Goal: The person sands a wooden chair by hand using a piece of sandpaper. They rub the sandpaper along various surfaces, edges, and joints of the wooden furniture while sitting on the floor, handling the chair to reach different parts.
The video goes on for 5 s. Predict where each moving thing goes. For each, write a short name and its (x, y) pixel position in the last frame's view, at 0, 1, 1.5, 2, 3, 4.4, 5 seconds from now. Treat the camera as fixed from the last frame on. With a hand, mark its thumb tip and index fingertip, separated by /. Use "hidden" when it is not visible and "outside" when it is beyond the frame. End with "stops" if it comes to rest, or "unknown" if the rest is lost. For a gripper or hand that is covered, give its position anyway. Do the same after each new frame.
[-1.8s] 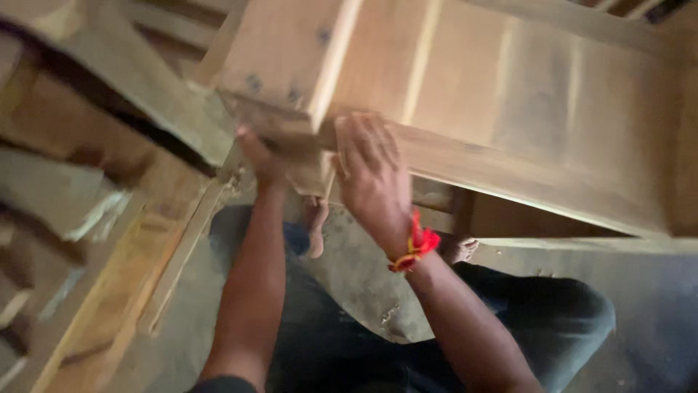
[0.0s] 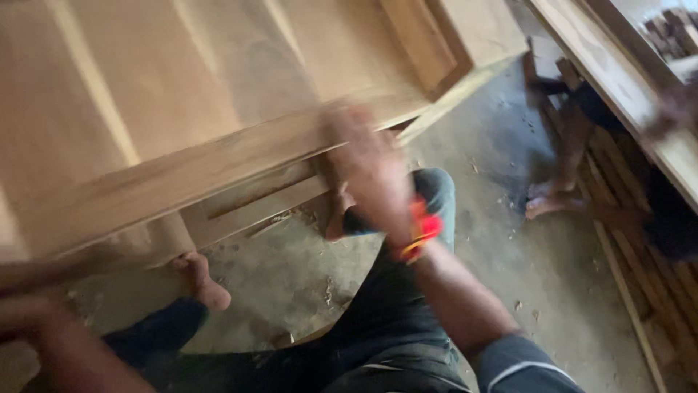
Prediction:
brown piece of sandpaper: (345, 131) (374, 119) (414, 110) (312, 155) (381, 120) (407, 99) (405, 92)
right hand: (347, 155)/(336, 112) (374, 140)/(360, 102) (405, 127)/(393, 90) (327, 171)/(304, 131) (381, 130)/(373, 90) (397, 109)/(394, 71) (393, 109)/(396, 66)

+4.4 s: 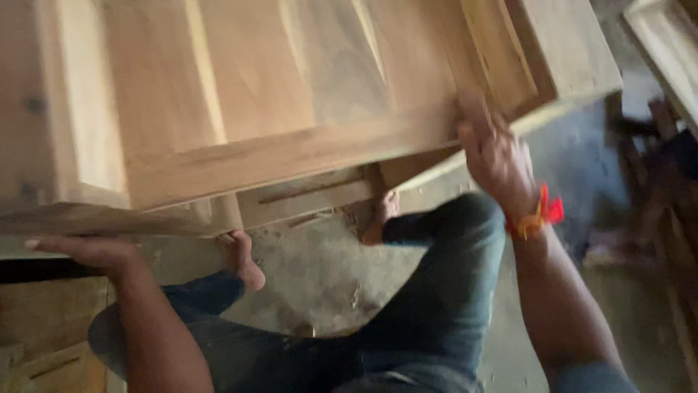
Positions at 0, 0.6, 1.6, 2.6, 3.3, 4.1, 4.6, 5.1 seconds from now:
brown piece of sandpaper: (474, 116) (473, 109) (482, 99) (443, 137) (472, 123) (482, 126) (417, 146) (402, 153)
left hand: (43, 257)/(41, 231) (40, 259)/(36, 220) (37, 254)/(33, 220) (34, 257)/(37, 209) (33, 256)/(30, 215) (40, 257)/(34, 221) (37, 257)/(40, 213) (36, 258)/(35, 218)
right hand: (463, 124)/(465, 87) (458, 124)/(468, 82) (462, 111)/(470, 76) (437, 150)/(439, 113) (453, 139)/(458, 106) (464, 135)/(478, 100) (415, 163)/(411, 124) (402, 166)/(399, 131)

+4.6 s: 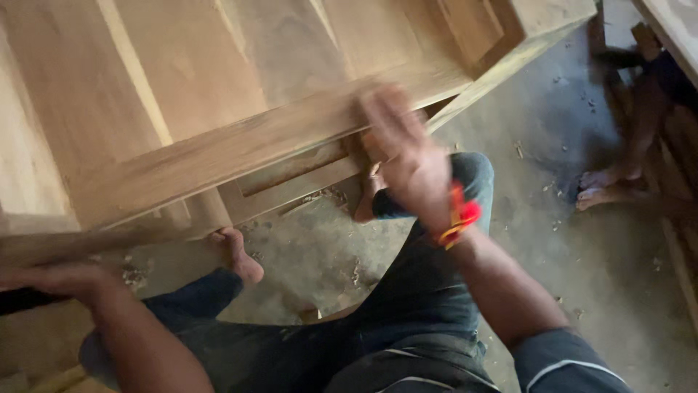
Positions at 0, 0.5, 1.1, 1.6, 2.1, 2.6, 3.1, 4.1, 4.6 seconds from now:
brown piece of sandpaper: (382, 120) (367, 130) (410, 107) (455, 86) (366, 126) (382, 122) (440, 77) (420, 93) (416, 98)
left hand: (9, 285)/(6, 239) (8, 287)/(1, 245) (8, 288)/(0, 244) (11, 289)/(2, 245) (1, 286)/outside (5, 285)/outside (8, 291)/(1, 244) (12, 287)/outside (11, 288)/(1, 252)
right hand: (383, 138)/(372, 97) (369, 143)/(360, 107) (401, 122)/(399, 83) (435, 101)/(438, 61) (364, 142)/(360, 102) (372, 139)/(372, 99) (424, 88)/(432, 45) (409, 101)/(416, 58) (408, 108)/(410, 68)

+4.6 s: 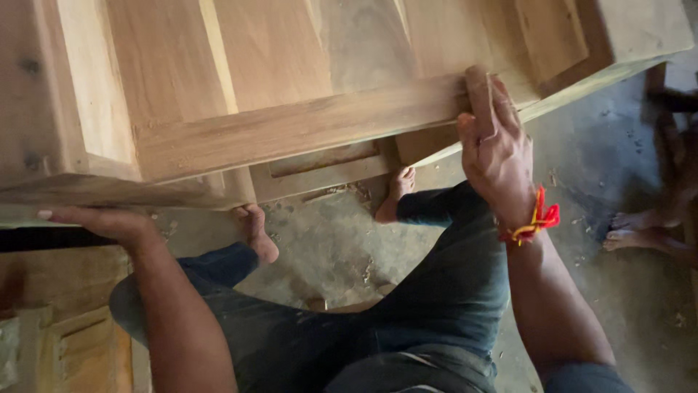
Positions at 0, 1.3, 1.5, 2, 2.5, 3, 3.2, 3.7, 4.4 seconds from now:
brown piece of sandpaper: (481, 103) (510, 73) (504, 75) (396, 122) (482, 88) (432, 113) (514, 85) (418, 125) (448, 115)
left hand: (54, 225)/(47, 191) (52, 223)/(48, 189) (55, 224)/(49, 192) (58, 218)/(49, 190) (60, 226)/(56, 207) (54, 221)/(49, 190) (52, 224)/(45, 197) (53, 221)/(50, 193) (63, 220)/(50, 204)
right hand: (469, 112)/(481, 71) (488, 86)/(501, 43) (481, 85)/(502, 41) (387, 136)/(393, 91) (463, 100)/(468, 62) (428, 125)/(427, 85) (490, 92)/(499, 54) (412, 138)/(417, 96) (436, 122)/(445, 84)

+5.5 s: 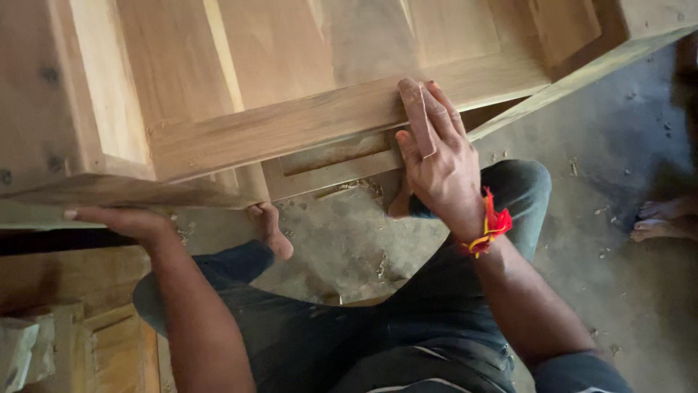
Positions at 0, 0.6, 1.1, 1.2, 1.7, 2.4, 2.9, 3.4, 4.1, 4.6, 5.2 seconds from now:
brown piece of sandpaper: (417, 118) (504, 76) (480, 91) (506, 79) (449, 107) (467, 90) (440, 99) (404, 116) (491, 76) (444, 109) (435, 106)
left hand: (82, 221)/(74, 203) (82, 225)/(76, 202) (76, 219)/(67, 193) (74, 223)/(69, 195) (71, 222)/(69, 185) (73, 221)/(72, 196) (78, 221)/(66, 208) (78, 220)/(75, 197) (86, 223)/(85, 194) (82, 220)/(82, 192) (83, 219)/(81, 201)
right hand: (406, 131)/(411, 86) (482, 87)/(496, 50) (467, 100)/(475, 56) (486, 89)/(497, 46) (435, 117)/(446, 72) (446, 103)/(462, 58) (433, 107)/(437, 68) (392, 135)/(396, 90) (469, 89)/(479, 45) (435, 115)/(435, 77) (427, 115)/(432, 73)

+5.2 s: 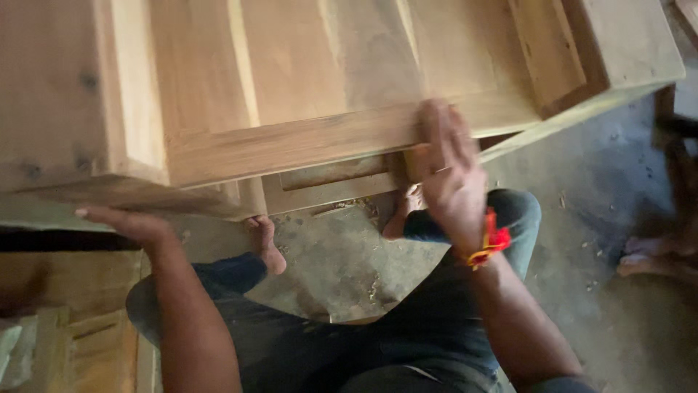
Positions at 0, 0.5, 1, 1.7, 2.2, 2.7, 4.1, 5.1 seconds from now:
brown piece of sandpaper: (435, 135) (487, 117) (429, 142) (418, 142) (402, 137) (377, 148) (329, 166) (323, 159)
left hand: (88, 220)/(86, 203) (88, 223)/(89, 199) (87, 223)/(87, 195) (88, 220)/(84, 204) (88, 222)/(85, 205) (89, 218)/(87, 193) (97, 218)/(96, 200) (102, 215)/(103, 183)
right hand: (428, 143)/(433, 106) (470, 125)/(475, 89) (420, 152)/(425, 115) (407, 152)/(410, 115) (395, 152)/(393, 116) (365, 158)/(368, 120) (333, 190)/(316, 149) (320, 180)/(311, 139)

